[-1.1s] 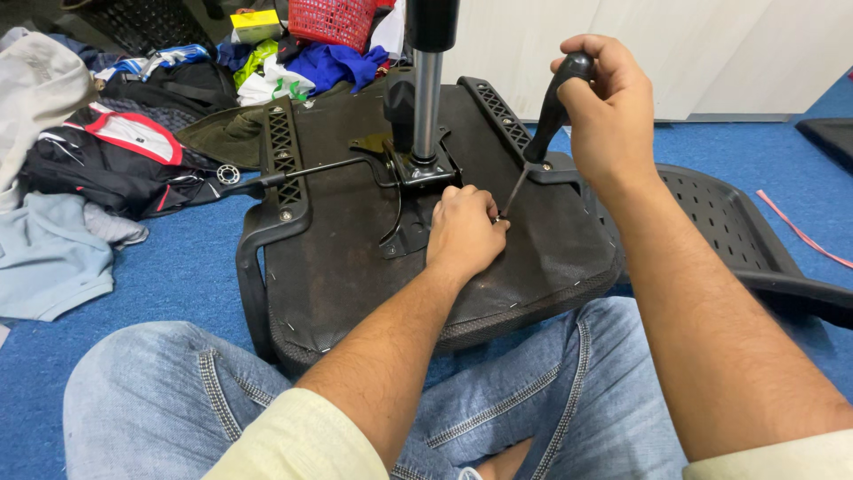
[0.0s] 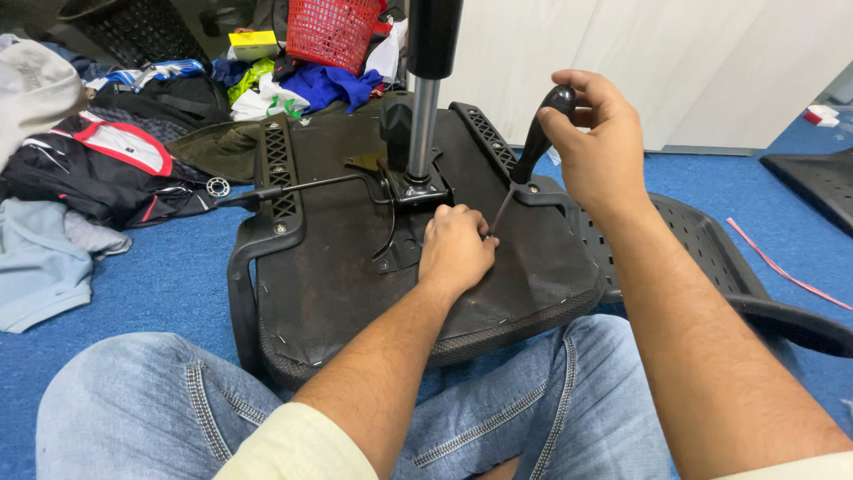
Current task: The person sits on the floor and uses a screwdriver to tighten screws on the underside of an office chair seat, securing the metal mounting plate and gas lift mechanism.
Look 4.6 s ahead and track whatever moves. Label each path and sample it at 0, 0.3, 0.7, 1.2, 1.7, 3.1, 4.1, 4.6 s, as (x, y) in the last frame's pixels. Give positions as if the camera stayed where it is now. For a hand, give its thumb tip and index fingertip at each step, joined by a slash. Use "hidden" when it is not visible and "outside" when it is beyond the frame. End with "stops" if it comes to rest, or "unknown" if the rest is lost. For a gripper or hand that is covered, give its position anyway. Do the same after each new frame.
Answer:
right hand: (546, 116)/(554, 81) (547, 115)/(559, 83) (551, 121)/(556, 81) (536, 120)/(545, 86) (524, 115)/(551, 85) (538, 117)/(560, 86) (559, 108)/(562, 79) (550, 107)/(571, 80)

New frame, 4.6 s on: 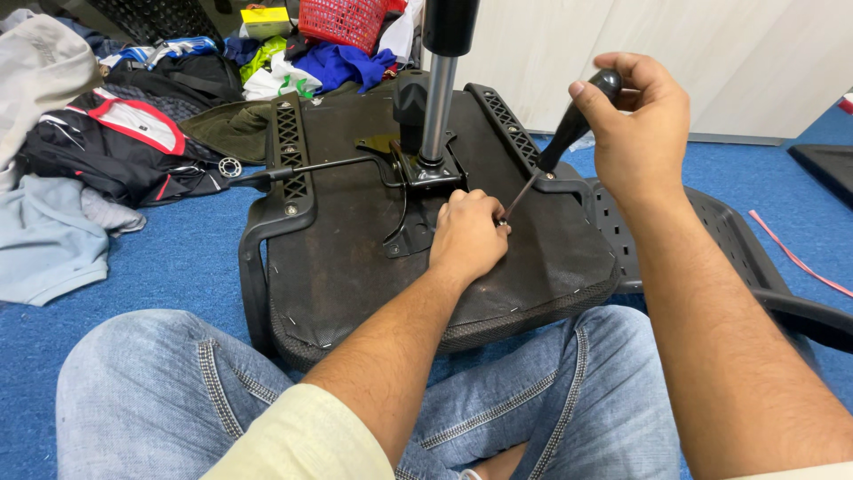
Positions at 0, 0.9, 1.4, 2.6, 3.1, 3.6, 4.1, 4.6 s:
black-handled screwdriver: (557, 144) (557, 140) (555, 141) (592, 215) (564, 270) (567, 272) hidden hidden
left hand: (507, 229)/(501, 218) (507, 231)/(499, 223) (508, 230)/(505, 220) (491, 229)/(496, 228) (488, 228)/(497, 224) (490, 227)/(498, 196) (490, 227)/(496, 187) (491, 226)/(494, 185)
right hand: (575, 88)/(598, 59) (570, 89)/(588, 63) (583, 92)/(587, 55) (536, 159)/(553, 175) (503, 228)/(520, 230) (503, 225)/(505, 213) (499, 222)/(509, 217) (497, 218)/(522, 215)

